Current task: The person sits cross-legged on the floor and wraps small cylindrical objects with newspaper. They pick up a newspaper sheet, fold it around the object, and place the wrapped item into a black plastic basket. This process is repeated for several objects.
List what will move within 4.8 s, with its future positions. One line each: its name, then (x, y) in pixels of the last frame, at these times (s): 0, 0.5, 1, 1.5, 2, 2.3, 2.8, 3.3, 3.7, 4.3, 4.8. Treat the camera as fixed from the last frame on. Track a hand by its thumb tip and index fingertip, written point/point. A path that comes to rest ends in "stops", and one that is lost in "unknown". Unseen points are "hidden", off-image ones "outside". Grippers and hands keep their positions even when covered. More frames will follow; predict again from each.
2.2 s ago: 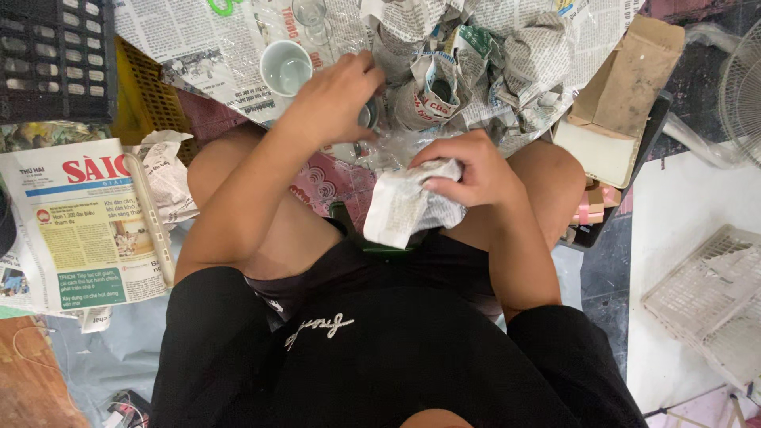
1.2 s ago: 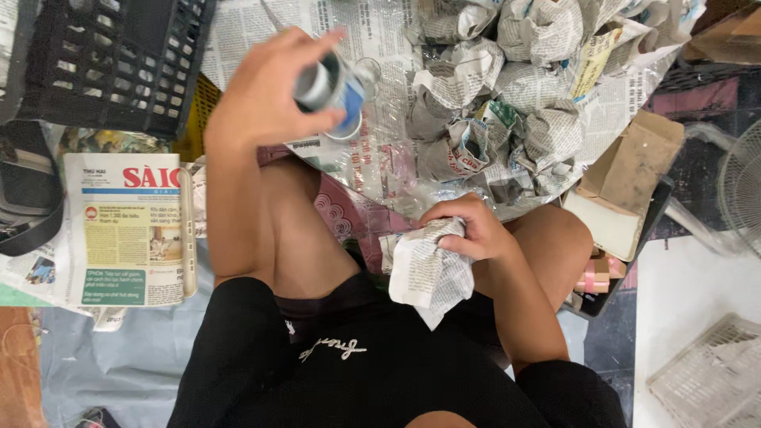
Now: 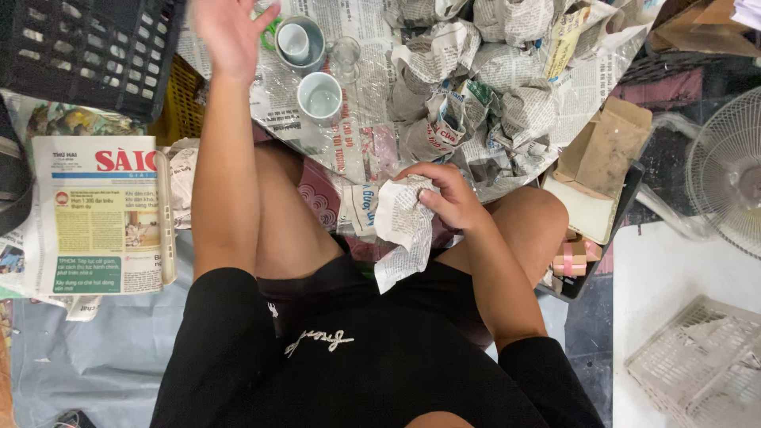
newspaper piece with blue headline: (403, 226) (393, 217) (387, 216) (384, 214) (386, 213) (392, 185) (396, 188) (388, 199) (406, 165) (394, 204) (401, 190)
left hand: outside (136, 12)/outside (128, 292)/(245, 275) outside outside (309, 288)/(319, 268) (377, 195)/(384, 136) (387, 171)/(383, 130) (399, 171)/(384, 116) (373, 164)/(380, 146) (383, 194)/(376, 145)
right hand: (418, 195)/(401, 181) (412, 188)/(400, 173) (403, 186)/(395, 171) (403, 184)/(394, 168) (401, 181)/(394, 166) (423, 156)/(409, 141) (426, 151)/(414, 134) (423, 180)/(423, 151) (440, 168)/(449, 141) (406, 225)/(434, 169) (442, 175)/(448, 162)

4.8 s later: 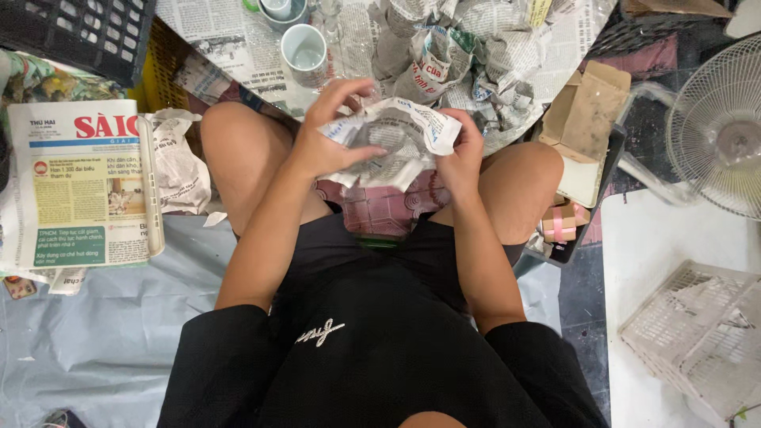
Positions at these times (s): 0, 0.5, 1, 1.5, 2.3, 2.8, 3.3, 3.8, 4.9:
newspaper piece with blue headline: (390, 143) (383, 143) (382, 128) (393, 141) (375, 135) (394, 139) (389, 164) (398, 152) (388, 177)
left hand: (372, 142)/(363, 90) (331, 102)/(336, 89) (342, 114)/(341, 89) (339, 116)/(343, 99) (318, 101)/(330, 82) (347, 118)/(342, 105) (380, 131)/(374, 126) (374, 138)/(353, 134) (385, 152)/(375, 148)
right hand: (429, 131)/(435, 116) (442, 134)/(444, 117) (437, 130)/(444, 105) (444, 117)/(450, 105) (437, 113)/(445, 107) (447, 108)/(452, 99) (425, 118)/(426, 117) (452, 104)/(452, 104) (418, 129)/(422, 109)

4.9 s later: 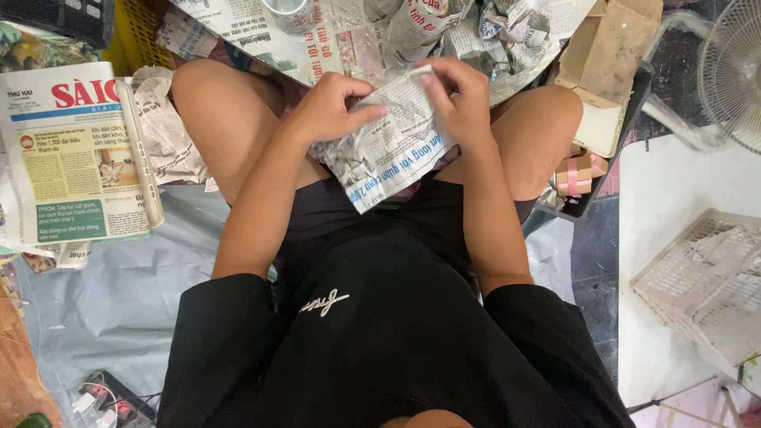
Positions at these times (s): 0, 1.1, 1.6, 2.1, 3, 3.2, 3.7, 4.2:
newspaper piece with blue headline: (386, 140) (406, 107) (392, 72) (392, 78) (396, 92) (398, 95) (398, 103) (398, 103)
left hand: (382, 112)/(373, 108) (388, 99)/(376, 103) (366, 65)/(362, 72) (382, 86)/(380, 64) (374, 86)/(374, 75) (368, 80)/(373, 62) (364, 75)/(369, 61) (344, 75)/(361, 76)
right hand: (418, 84)/(422, 60) (456, 54)/(453, 69) (421, 72)/(427, 52) (414, 79)/(414, 68) (422, 77)/(426, 65) (423, 75)/(427, 66) (430, 77)/(428, 63) (425, 85)/(425, 76)

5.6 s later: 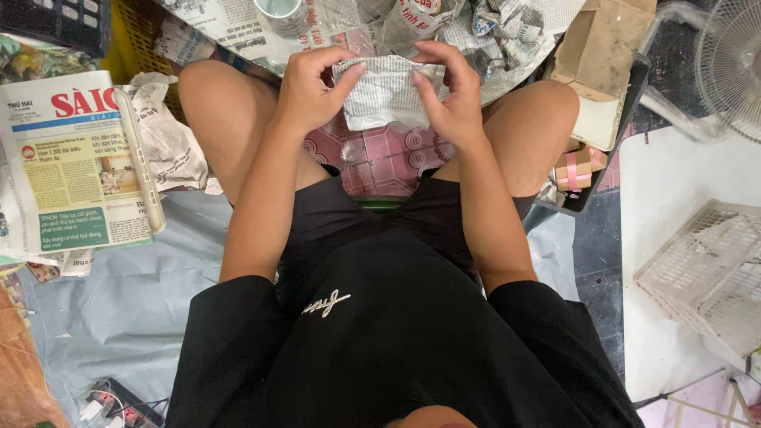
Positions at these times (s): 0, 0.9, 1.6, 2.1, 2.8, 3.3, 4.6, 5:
newspaper piece with blue headline: (386, 93) (400, 85) (372, 107) (388, 69) (383, 65) (380, 66) (379, 58) (379, 76)
left hand: (362, 70)/(356, 57) (370, 87)/(367, 82) (357, 88)/(344, 80) (359, 71)/(356, 69) (355, 73)/(355, 64) (353, 65)/(355, 55) (356, 63)/(359, 57) (355, 65)/(361, 55)
right hand: (415, 76)/(420, 45) (452, 51)/(450, 46) (395, 92)/(400, 78) (419, 70)/(423, 63) (404, 82)/(409, 60) (402, 81)/(404, 64) (414, 66)/(418, 59) (412, 69)/(418, 60)

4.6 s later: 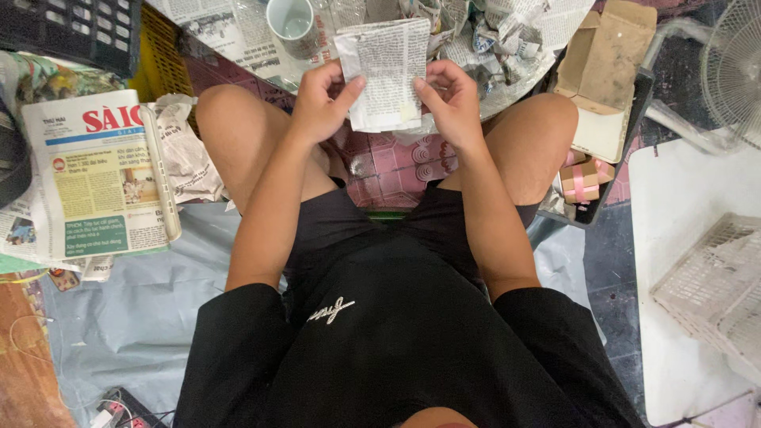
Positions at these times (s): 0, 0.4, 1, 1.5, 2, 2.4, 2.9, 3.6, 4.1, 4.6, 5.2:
newspaper piece with blue headline: (384, 76) (384, 93) (387, 102) (392, 115) (390, 112) (391, 120) (390, 89) (393, 105) (387, 94) (396, 108) (390, 96)
left hand: (362, 81)/(364, 76) (361, 82)/(367, 74) (353, 93)/(370, 89) (374, 103)/(366, 97) (383, 105)/(383, 101) (388, 110)/(382, 110) (373, 93)/(375, 79) (364, 99)/(375, 101) (369, 94)/(374, 76) (372, 93)/(376, 82) (372, 92)/(371, 85)
right hand: (417, 84)/(421, 77) (415, 86)/(420, 78) (422, 86)/(416, 86) (401, 103)/(405, 80) (414, 83)/(413, 82) (405, 92)/(407, 74) (405, 92)/(406, 83) (410, 97)/(400, 98) (402, 103)/(403, 89) (410, 98)/(407, 101) (401, 106)/(402, 108)

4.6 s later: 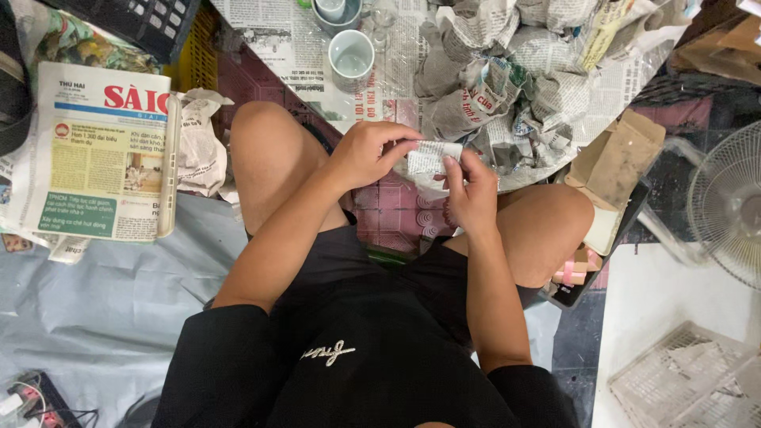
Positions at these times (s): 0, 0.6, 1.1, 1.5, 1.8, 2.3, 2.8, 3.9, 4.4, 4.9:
newspaper piece with blue headline: (433, 163) (429, 150) (427, 148) (426, 149) (430, 157) (430, 155) (433, 149) (433, 163) (278, 180) (17, 105)
left hand: (415, 145)/(422, 135) (416, 145)/(416, 136) (419, 142)/(418, 132) (416, 150)/(418, 142) (408, 150)/(427, 150) (408, 160)/(425, 159) (425, 159)/(426, 143) (417, 170)/(421, 152) (275, 186)/(270, 167) (14, 105)/outside
right hand: (448, 156)/(444, 157) (437, 160)/(436, 161) (429, 157)/(432, 140) (430, 152)/(437, 140) (433, 158)/(438, 149) (429, 159)/(438, 143) (434, 155)/(449, 129) (466, 161)/(451, 138) (374, 214)/(368, 129) (290, 237)/(292, 149)

